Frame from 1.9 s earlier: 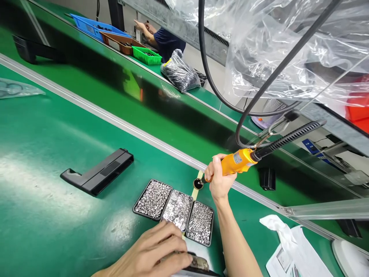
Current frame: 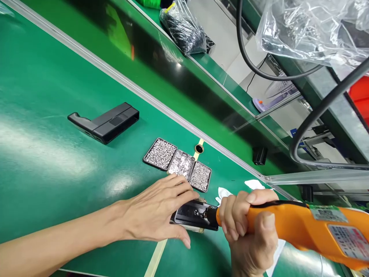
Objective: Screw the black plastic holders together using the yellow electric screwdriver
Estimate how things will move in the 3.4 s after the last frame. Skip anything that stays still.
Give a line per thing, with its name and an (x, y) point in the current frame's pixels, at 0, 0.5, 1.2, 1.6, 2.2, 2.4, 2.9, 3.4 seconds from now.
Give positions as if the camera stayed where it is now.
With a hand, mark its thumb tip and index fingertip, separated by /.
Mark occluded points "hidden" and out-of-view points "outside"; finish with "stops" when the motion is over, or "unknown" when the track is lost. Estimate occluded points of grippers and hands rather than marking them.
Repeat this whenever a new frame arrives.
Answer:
yellow electric screwdriver: (299, 225) (258, 223) (269, 148) (239, 109) stops
black plastic holder: (193, 215) (192, 215) (199, 215) (207, 178) (201, 183) (198, 185) (198, 182) (195, 183)
white wiping cloth: (223, 195) (223, 195) (223, 195) (225, 206) (209, 183) (197, 193) (193, 196) (203, 184)
left hand: (192, 240)/(201, 202) (193, 234)/(196, 203) (199, 233)/(206, 206) (211, 167)/(212, 177) (203, 174)/(208, 174) (202, 175)/(206, 176) (200, 173)/(205, 178) (200, 170)/(205, 172)
right hand: (265, 207)/(254, 201) (247, 216)/(239, 228) (259, 156)/(263, 142) (237, 209)/(233, 203) (209, 196)/(209, 181) (208, 203)/(202, 193) (209, 206)/(198, 209) (219, 197)/(215, 184)

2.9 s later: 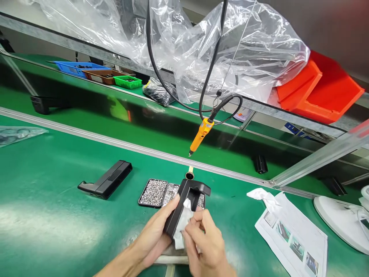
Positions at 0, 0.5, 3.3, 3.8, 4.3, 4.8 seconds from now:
black plastic holder: (108, 180) (108, 180) (108, 180) (117, 173) stops
white wiping cloth: (183, 223) (190, 208) (226, 211) (230, 213) stops
left hand: (182, 198)/(191, 202) (182, 195)/(191, 196) (143, 152)/(132, 143) (126, 178)/(112, 167) (129, 176)/(112, 167) (128, 179)/(113, 167)
right hand: (191, 226)/(182, 232) (199, 214)/(193, 204) (229, 222)/(229, 208) (193, 201)/(192, 202) (196, 231)/(193, 233) (198, 247)/(190, 236)

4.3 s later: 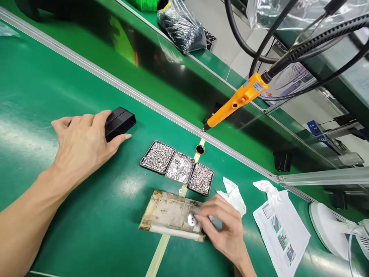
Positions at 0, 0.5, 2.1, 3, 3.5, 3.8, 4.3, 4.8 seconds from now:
black plastic holder: (115, 124) (119, 125) (186, 184) (203, 218) (195, 222) stops
left hand: (130, 131)/(109, 113) (129, 134)/(111, 113) (184, 169)/(199, 173) (185, 226)/(194, 193) (178, 231)/(188, 199) (176, 231)/(188, 196) (177, 230)/(190, 196) (174, 194)/(183, 183)
right hand: (201, 212)/(198, 215) (199, 225)/(194, 216) (181, 234)/(211, 203) (214, 230)/(223, 203) (209, 235)/(211, 212) (207, 235)/(208, 213) (210, 233)/(210, 213) (228, 241)/(220, 205)

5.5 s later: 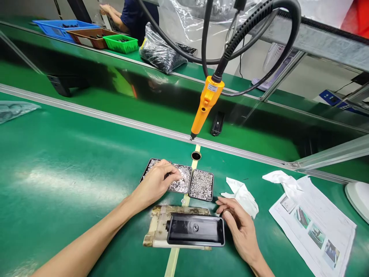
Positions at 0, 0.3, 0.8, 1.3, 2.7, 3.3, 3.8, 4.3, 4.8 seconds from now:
yellow electric screwdriver: (206, 105) (206, 105) (206, 105) (206, 105) (222, 124) (248, 150) (232, 153) (215, 155) (215, 151)
small metal washer: hidden (178, 186) (186, 206) (195, 227) stops
left hand: (180, 173)/(179, 180) (183, 180)/(180, 188) (188, 224)/(191, 235) (181, 266)/(200, 231) (157, 170)/(158, 178) (174, 182)/(179, 182) (177, 190)/(181, 182) (176, 191)/(180, 185) (181, 193)/(189, 178)
right hand: (224, 210)/(219, 200) (225, 208)/(220, 199) (224, 209)/(218, 201) (222, 209)/(217, 202) (202, 128)/(209, 109) (215, 142)/(209, 135) (202, 149)/(196, 148) (189, 148)/(184, 151) (192, 144)/(187, 148)

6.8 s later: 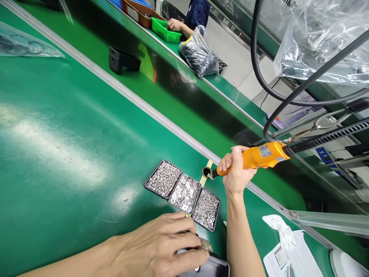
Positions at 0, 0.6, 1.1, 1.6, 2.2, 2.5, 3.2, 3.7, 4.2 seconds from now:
yellow electric screwdriver: (254, 158) (295, 174) hidden hidden hidden hidden (271, 137) stops
black plastic holder: (208, 266) (198, 272) (196, 273) (196, 275) (195, 270) (196, 268) (187, 207) (190, 202) (186, 204)
white wiping cloth: (237, 237) (237, 237) (237, 237) (237, 237) (237, 237) (237, 237) (237, 233) (185, 222) (184, 210)
small metal screw: (208, 174) (219, 186) outside outside hidden hidden hidden hidden hidden
left hand: outside/(212, 262) outside/(209, 253) outside/(206, 259) outside/(205, 257) outside/(204, 260) outside/(201, 260) (197, 186)/(201, 198) (193, 189)/(198, 194) (186, 188)/(194, 192)
right hand: (236, 146)/(237, 151) (265, 153)/(264, 158) outside outside outside unknown

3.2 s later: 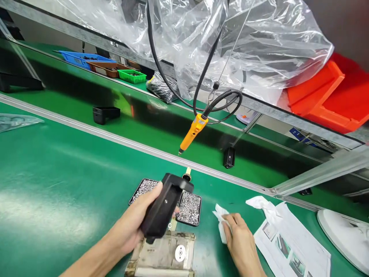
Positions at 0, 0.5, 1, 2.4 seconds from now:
white wiping cloth: (222, 221) (154, 209) (154, 202) (156, 217)
left hand: (166, 185)/(175, 195) (163, 188)/(170, 192) (158, 190)/(168, 193) (157, 184)/(168, 188)
right hand: (227, 220)/(223, 218) (172, 213)/(160, 207) (163, 213)/(154, 209) (162, 213)/(154, 221)

